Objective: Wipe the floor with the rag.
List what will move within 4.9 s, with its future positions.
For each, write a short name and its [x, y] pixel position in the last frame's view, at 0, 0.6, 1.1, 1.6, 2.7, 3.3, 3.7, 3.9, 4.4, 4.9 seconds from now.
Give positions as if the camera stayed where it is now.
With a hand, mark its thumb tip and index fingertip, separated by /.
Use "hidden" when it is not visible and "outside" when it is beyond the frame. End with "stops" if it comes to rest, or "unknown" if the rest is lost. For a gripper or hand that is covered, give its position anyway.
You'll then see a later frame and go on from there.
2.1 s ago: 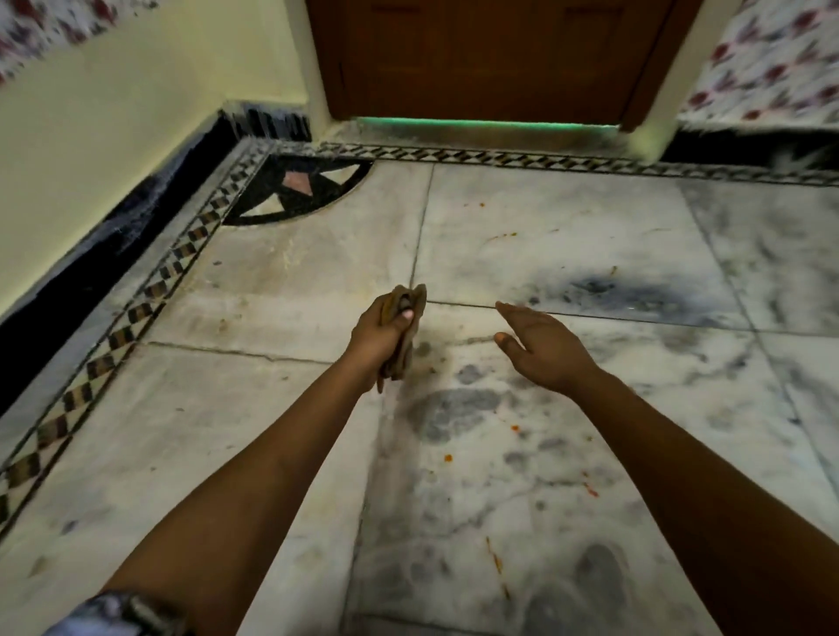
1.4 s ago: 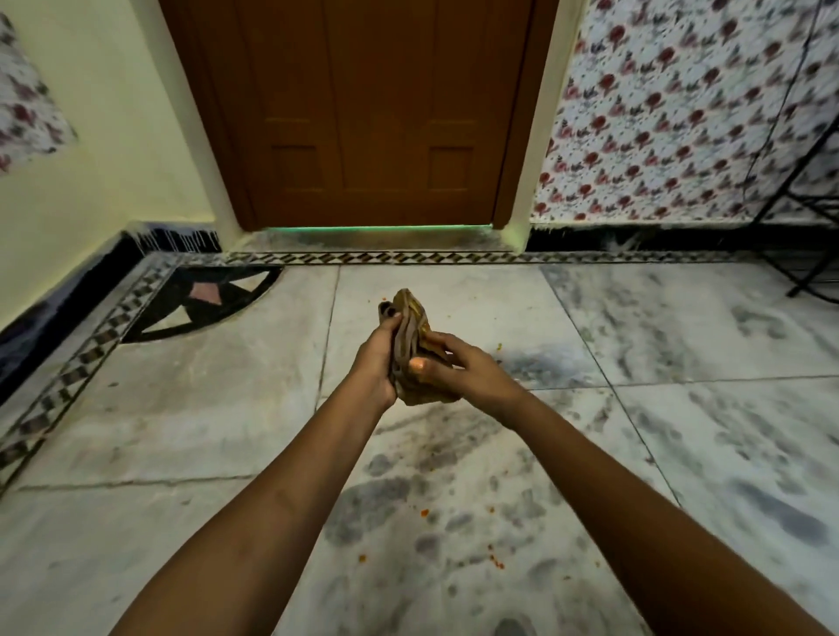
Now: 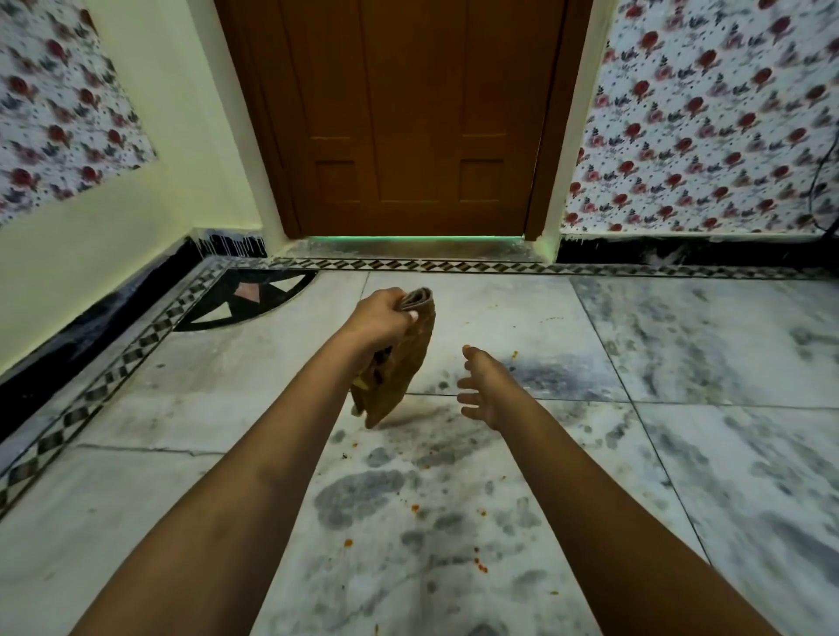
brown and yellow patterned rag: [397, 359] [475, 343] [461, 372] [423, 369] [444, 432] [403, 419] [340, 385] [348, 362] [350, 305] [383, 309]
left hand: [416, 309]/[420, 303] [483, 283]/[499, 272] [471, 319]/[486, 310] [403, 329]/[403, 329] [444, 428]/[448, 419] [400, 407]/[413, 413] [332, 382]/[344, 383] [342, 361]/[348, 354] [350, 295]/[345, 298] [414, 302]/[403, 297]
right hand: [462, 348]/[460, 365] [484, 374]/[427, 377] [465, 366]/[419, 384] [476, 336]/[421, 349] [440, 394]/[450, 369] [427, 382]/[433, 384] [442, 378]/[464, 364] [436, 362]/[457, 344] [442, 342]/[461, 327] [441, 347]/[463, 340]

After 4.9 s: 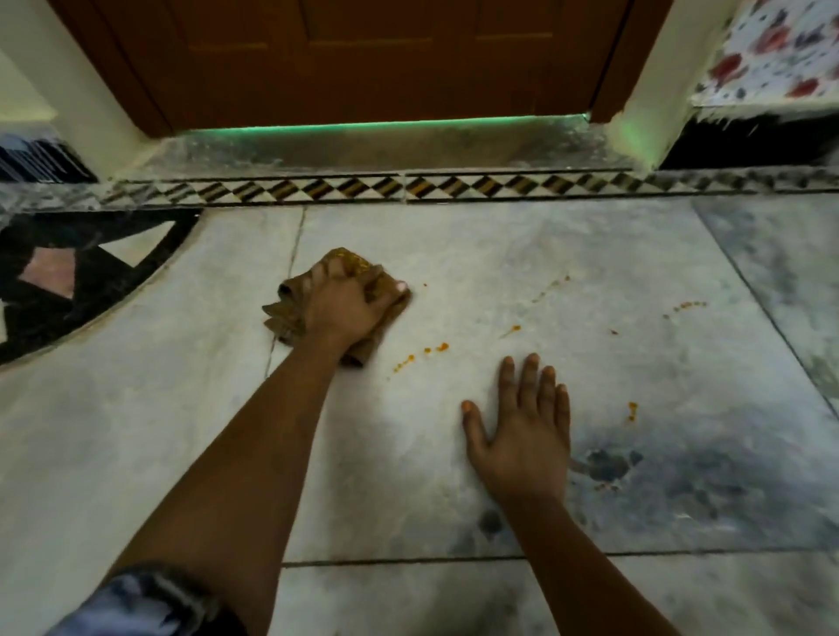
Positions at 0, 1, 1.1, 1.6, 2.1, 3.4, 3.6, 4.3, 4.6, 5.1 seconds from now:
brown and yellow patterned rag: [338, 304] [382, 332] [370, 300] [380, 291] [369, 328] [361, 484] [380, 394] [476, 323] [464, 366] [493, 367]
left hand: [402, 288]/[377, 268] [429, 332]/[410, 280] [416, 284]/[392, 250] [426, 282]/[404, 245] [424, 326]/[405, 284] [411, 507]/[406, 422] [435, 390]/[418, 338] [538, 333]/[508, 293] [509, 387]/[494, 336] [532, 390]/[526, 337]
right hand: [472, 403]/[512, 370] [471, 401]/[514, 367] [471, 400]/[514, 366] [470, 401]/[512, 355] [469, 402]/[513, 355] [595, 429]/[628, 383] [679, 447]/[718, 409] [663, 445]/[697, 400] stops

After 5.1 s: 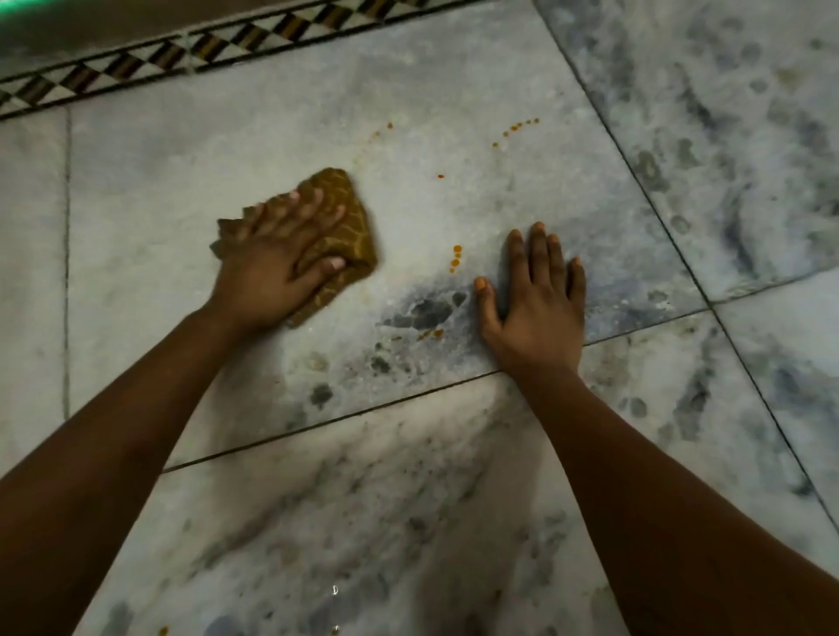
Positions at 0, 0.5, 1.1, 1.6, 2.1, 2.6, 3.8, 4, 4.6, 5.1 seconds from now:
brown and yellow patterned rag: [302, 244] [353, 202] [346, 207] [324, 240] [378, 176] [351, 219] [465, 180] [489, 135] [509, 177] [480, 221]
left hand: [343, 258]/[341, 203] [400, 222]/[395, 170] [391, 231]/[392, 177] [368, 269]/[366, 209] [429, 188]/[412, 132] [397, 227]/[388, 181] [510, 205]/[506, 150] [542, 148]/[535, 104] [566, 192]/[558, 144] [533, 232]/[526, 187]
right hand: [481, 278]/[519, 228] [482, 276]/[519, 227] [483, 277]/[519, 229] [484, 277]/[519, 229] [484, 278]/[521, 225] [530, 277]/[545, 248] [552, 294]/[576, 239] stops

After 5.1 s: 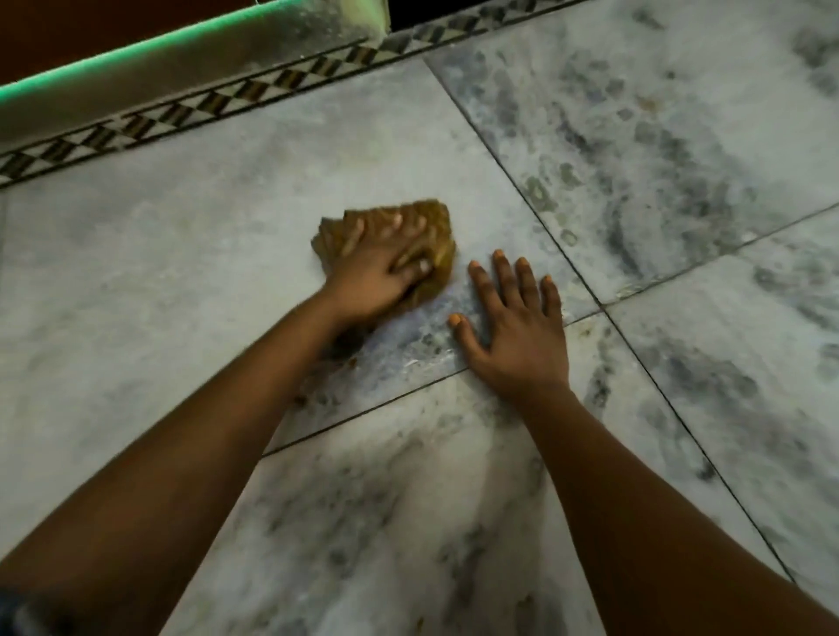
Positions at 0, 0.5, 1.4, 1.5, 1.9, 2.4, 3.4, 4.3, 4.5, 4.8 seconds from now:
brown and yellow patterned rag: [387, 254] [365, 298] [208, 355] [258, 334] [159, 402] [121, 447] [337, 310] outside outside outside
left hand: [433, 259]/[427, 220] [416, 316]/[404, 260] [264, 344]/[232, 302] [311, 329]/[280, 289] [210, 401]/[178, 353] [181, 440]/[144, 389] [346, 311]/[356, 273] outside outside outside
right hand: [457, 315]/[476, 259] [456, 320]/[475, 260] [434, 350]/[462, 298] [433, 349]/[463, 298] [437, 350]/[464, 297] [435, 349]/[465, 297] [431, 352]/[461, 295] outside outside outside/[331, 584]

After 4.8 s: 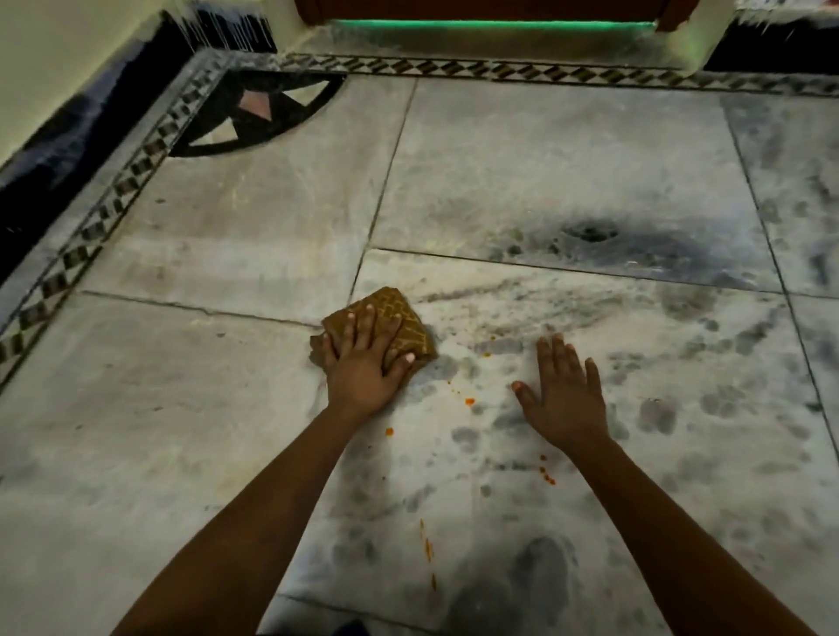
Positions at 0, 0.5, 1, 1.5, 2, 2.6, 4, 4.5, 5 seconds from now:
brown and yellow patterned rag: [375, 338] [413, 342] [416, 347] [421, 328] [424, 303] [494, 340] [485, 321] [505, 343] [517, 354]
left hand: [412, 355]/[396, 314] [444, 372]/[440, 333] [447, 379]/[448, 337] [457, 359]/[458, 319] [463, 324]/[452, 283] [520, 367]/[527, 331] [519, 344]/[519, 308] [537, 364]/[541, 328] [549, 373]/[554, 338]
right hand: [517, 380]/[545, 333] [520, 385]/[546, 341] [520, 389]/[544, 341] [519, 389]/[543, 341] [518, 388]/[544, 341] [559, 427]/[591, 384] [587, 473]/[607, 424] [600, 491]/[613, 436] [618, 488]/[657, 438]

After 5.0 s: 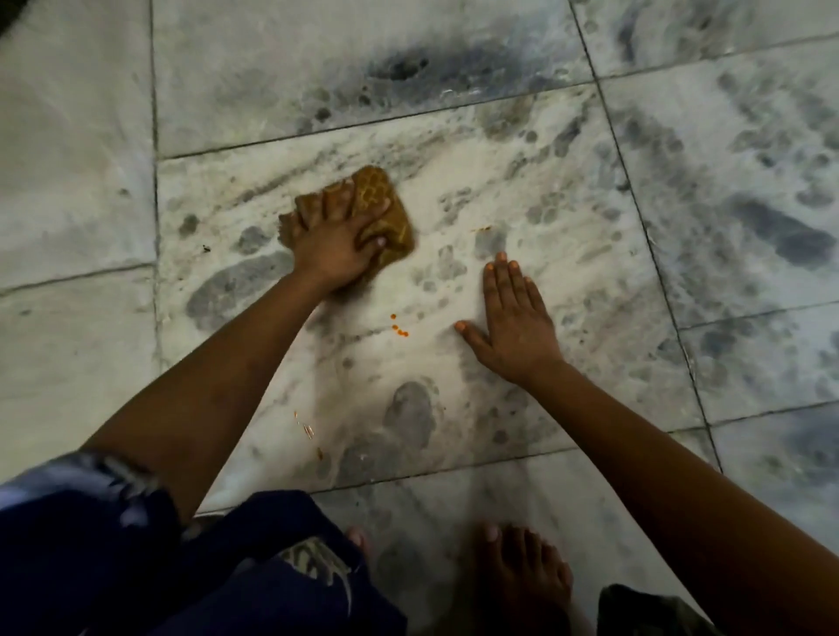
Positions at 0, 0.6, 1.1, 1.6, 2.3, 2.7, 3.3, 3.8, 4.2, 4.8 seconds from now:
brown and yellow patterned rag: [349, 226] [387, 200] [416, 192] [444, 180] [463, 240] [454, 242] [496, 231] [483, 260] [511, 390] [417, 388]
left hand: [384, 235]/[383, 198] [424, 216]/[431, 187] [456, 207]/[456, 179] [482, 205]/[485, 170] [500, 267]/[499, 227] [482, 263]/[494, 220] [522, 258]/[534, 221] [512, 296]/[521, 246] [532, 439]/[561, 394] [443, 424]/[455, 372]
right hand: [459, 317]/[493, 262] [465, 321]/[492, 263] [521, 288]/[555, 236] [529, 278]/[563, 227] [531, 274]/[565, 228] [564, 328]/[596, 281] [597, 355]/[637, 309] [599, 353]/[637, 311] [603, 357]/[636, 319] [504, 338]/[529, 285]

